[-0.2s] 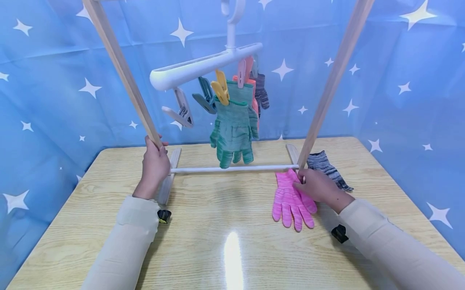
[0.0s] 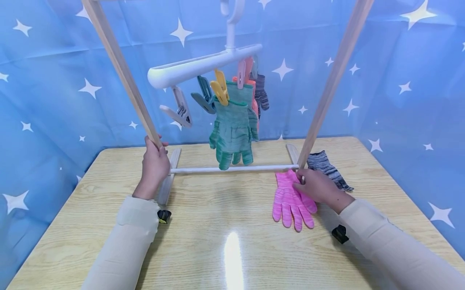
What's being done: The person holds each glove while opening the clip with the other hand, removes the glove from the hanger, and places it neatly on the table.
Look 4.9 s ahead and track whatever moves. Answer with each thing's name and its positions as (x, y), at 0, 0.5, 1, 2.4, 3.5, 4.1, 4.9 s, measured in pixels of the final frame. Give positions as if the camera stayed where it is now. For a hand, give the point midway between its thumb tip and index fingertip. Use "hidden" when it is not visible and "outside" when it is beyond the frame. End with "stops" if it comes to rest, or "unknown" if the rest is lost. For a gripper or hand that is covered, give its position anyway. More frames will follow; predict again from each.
pink glove: (292, 201) (292, 200) (292, 200) (296, 185) stops
green glove: (232, 135) (232, 135) (232, 135) (232, 135) (231, 136) (232, 142) (231, 145)
left hand: (166, 139) (167, 139) (166, 141) (166, 142) (166, 143) (166, 143) (160, 151)
right hand: (303, 186) (302, 187) (301, 186) (275, 147) (242, 131) (241, 134) (239, 139)

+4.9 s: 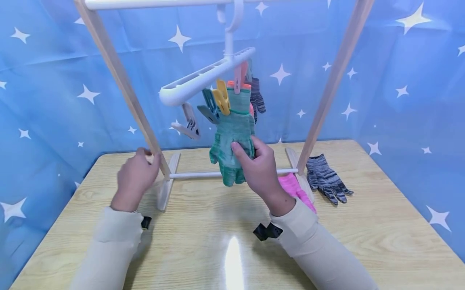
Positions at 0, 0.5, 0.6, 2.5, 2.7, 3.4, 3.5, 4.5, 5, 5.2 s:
green glove: (230, 147) (230, 148) (230, 148) (230, 154) (231, 153) (233, 155) (233, 156) (230, 161) stops
white clip hanger: (214, 73) (214, 73) (214, 73) (214, 73) (214, 73) (224, 74) (223, 74) (215, 72) stops
left hand: (160, 154) (192, 124) (203, 112) (229, 85) (228, 83) (232, 87) (233, 86) unknown

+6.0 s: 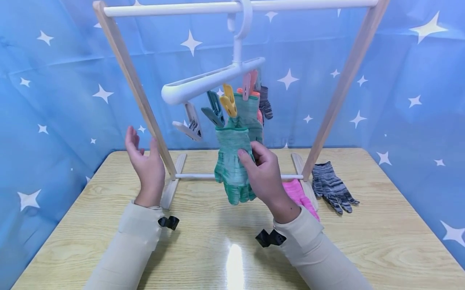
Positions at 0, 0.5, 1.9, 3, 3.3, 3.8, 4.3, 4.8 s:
green glove: (233, 165) (230, 172) (248, 199) (258, 211) stops
left hand: (148, 132) (168, 137) stops
right hand: (244, 151) (240, 157) (256, 178) (274, 193) (276, 194) (276, 197) stops

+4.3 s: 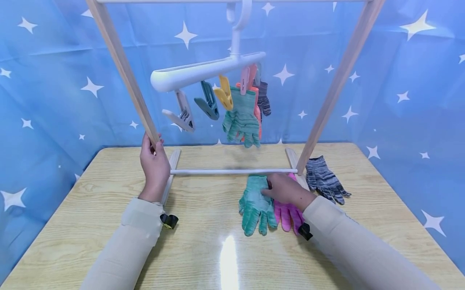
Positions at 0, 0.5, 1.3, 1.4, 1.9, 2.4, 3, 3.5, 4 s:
right hand: (272, 192) (270, 192) (275, 189) (276, 187) (274, 167) (274, 127) (265, 90) (252, 74) (245, 81)

